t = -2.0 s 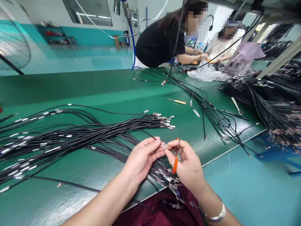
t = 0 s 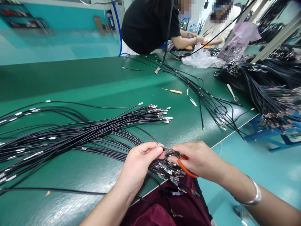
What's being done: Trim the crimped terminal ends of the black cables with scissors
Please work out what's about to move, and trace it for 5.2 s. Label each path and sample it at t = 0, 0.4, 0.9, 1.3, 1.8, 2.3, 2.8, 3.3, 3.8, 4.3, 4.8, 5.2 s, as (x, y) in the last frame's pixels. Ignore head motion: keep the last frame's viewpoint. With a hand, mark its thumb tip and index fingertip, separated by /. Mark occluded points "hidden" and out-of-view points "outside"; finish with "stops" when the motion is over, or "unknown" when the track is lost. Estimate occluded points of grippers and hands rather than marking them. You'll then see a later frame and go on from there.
orange-handled scissors: (180, 160) (180, 160) (181, 161) (180, 160) (180, 161) (181, 161) (181, 161) (180, 162) (190, 159) (184, 172) (184, 170) (181, 168)
left hand: (164, 148)/(165, 149) (164, 149)/(165, 151) (164, 148)/(165, 152) (165, 150)/(165, 152) (164, 149)/(164, 153) (165, 149)/(164, 152) (164, 150)/(164, 153) (165, 150)/(164, 153) (160, 146)/(159, 139) (159, 148)/(160, 141) (158, 141)/(161, 141) (159, 141)/(162, 141)
right hand: (170, 159)/(177, 159) (171, 158)/(176, 157) (170, 159)/(173, 159) (171, 157)/(174, 157) (170, 157)/(174, 159) (170, 157)/(176, 161) (171, 157)/(176, 160) (171, 156)/(177, 159) (173, 158)/(178, 161) (168, 170)/(172, 181) (168, 167)/(170, 179) (164, 163)/(165, 177)

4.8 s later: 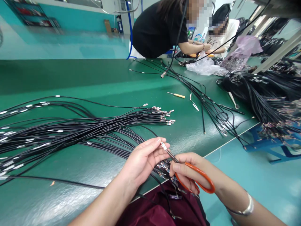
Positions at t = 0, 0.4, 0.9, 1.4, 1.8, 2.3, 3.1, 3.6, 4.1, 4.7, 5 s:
orange-handled scissors: (185, 169) (183, 167) (182, 167) (181, 167) (182, 168) (185, 155) (184, 140) (184, 146) (174, 172) (171, 189) (171, 186)
black cable with metal terminal: (155, 134) (154, 134) (154, 134) (154, 134) (154, 135) (154, 134) (164, 133) (166, 137) (149, 145) (143, 153) (140, 153)
left hand: (161, 140)/(165, 140) (163, 140)/(165, 141) (163, 141)/(165, 141) (162, 140)/(165, 141) (162, 140)/(165, 141) (162, 139)/(160, 138) (162, 137)/(168, 134) (164, 141)/(170, 140) (157, 161)/(160, 158) (151, 167)/(149, 164) (148, 169)/(147, 164)
right hand: (170, 165)/(172, 178) (167, 161)/(167, 175) (167, 159)/(166, 173) (166, 161)/(166, 174) (166, 162)/(166, 176) (170, 146)/(173, 142) (170, 131)/(171, 127) (171, 138)/(173, 133) (163, 156)/(165, 151) (160, 173)/(160, 168) (158, 184)/(166, 181)

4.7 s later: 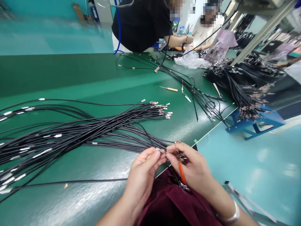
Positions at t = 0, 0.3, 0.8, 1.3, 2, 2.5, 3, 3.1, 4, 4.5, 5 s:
orange-handled scissors: (181, 166) (179, 165) (179, 162) (180, 163) (181, 164) (180, 164) (182, 165) (182, 164) (182, 164) (182, 164) (192, 151)
black cable with metal terminal: (152, 143) (149, 143) (154, 142) (153, 141) (152, 142) (154, 142) (154, 142) (154, 142) (154, 143) (155, 142) (158, 138)
left hand: (161, 152)/(159, 150) (160, 154)/(156, 151) (163, 152)/(160, 151) (163, 151)/(160, 151) (162, 153)/(160, 153) (163, 153)/(161, 153) (163, 153)/(161, 153) (163, 153)/(161, 152) (162, 153)/(161, 154) (163, 153)/(161, 153) (165, 148)/(162, 142)
right hand: (170, 156)/(169, 152) (168, 166)/(173, 163) (169, 164)/(173, 163) (169, 165)/(171, 164) (170, 165)/(174, 170) (169, 164)/(181, 166) (172, 166)/(182, 170) (171, 164)/(180, 169) (171, 164)/(185, 165) (172, 162)/(187, 163) (176, 153)/(180, 152)

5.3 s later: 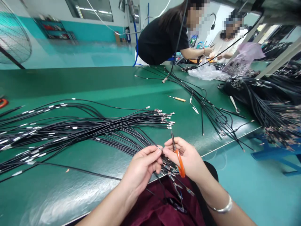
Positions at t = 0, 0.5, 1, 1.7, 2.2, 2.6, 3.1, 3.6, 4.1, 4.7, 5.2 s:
orange-handled scissors: (178, 154) (171, 155) (201, 149) (182, 142) (180, 144) (181, 143) (181, 145) (180, 147) (177, 141) (175, 140) (191, 154)
black cable with metal terminal: (153, 142) (158, 131) (166, 126) (161, 137) stops
black cable with metal terminal: hidden hidden hidden (167, 138) (166, 137) (167, 141) (166, 141) (165, 144) (164, 136) (160, 140) (163, 149)
left hand: (163, 151)/(162, 152) (157, 132)/(161, 132) (164, 127)/(165, 129) (164, 139)/(170, 137) (161, 136)/(165, 139) (165, 140)/(170, 143) (163, 139)/(169, 143) (162, 144)/(163, 147) (162, 141)/(164, 139) (158, 143)/(162, 139) (160, 149)/(165, 152)
right hand: (163, 152)/(165, 147) (167, 152)/(162, 148) (191, 145)/(191, 137) (172, 137)/(174, 130) (171, 139)/(173, 132) (170, 139)/(173, 133) (170, 140)/(171, 135) (169, 141)/(172, 137) (165, 138)/(167, 129) (163, 136)/(165, 131) (176, 150)/(172, 151)

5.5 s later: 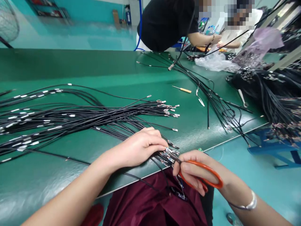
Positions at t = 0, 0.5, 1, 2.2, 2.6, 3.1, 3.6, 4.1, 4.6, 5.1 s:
orange-handled scissors: (194, 169) (193, 171) (191, 170) (190, 169) (187, 169) stops
black cable with metal terminal: (167, 150) (168, 152) (168, 152) (166, 155) stops
left hand: (165, 147)/(170, 151) (165, 149)/(168, 154) (165, 149)/(170, 153) (165, 153)/(164, 158) (164, 155)/(165, 159) stops
right hand: (180, 165)/(175, 178) (175, 168)/(173, 179) (175, 166)/(171, 176) (177, 170)/(183, 170) (175, 172)/(183, 172) (176, 171)/(182, 171) (176, 173)/(183, 173) (176, 173)/(184, 174) (176, 172)/(180, 173) (175, 170)/(179, 173)

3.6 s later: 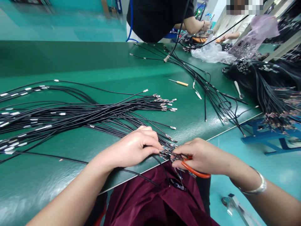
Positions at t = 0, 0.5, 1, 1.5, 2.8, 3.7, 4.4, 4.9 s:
orange-handled scissors: (185, 162) (185, 163) (185, 163) (185, 163) (181, 141) (182, 136) (172, 151) (193, 146)
black cable with metal terminal: (163, 151) (162, 151) (163, 152) (163, 152) (163, 137) (165, 134) (163, 136) (168, 131)
left hand: (161, 151)/(165, 154) (161, 151)/(164, 155) (161, 150)/(164, 155) (162, 150)/(164, 155) (161, 138)/(167, 138) (161, 136)/(167, 136) (158, 135)/(165, 136) (165, 128)/(168, 130)
right hand: (174, 167)/(181, 166) (174, 166)/(182, 167) (174, 166)/(179, 166) (173, 164)/(178, 167) (166, 138)/(169, 131) (167, 133)/(168, 128) (172, 148)/(165, 144) (185, 138)/(184, 135)

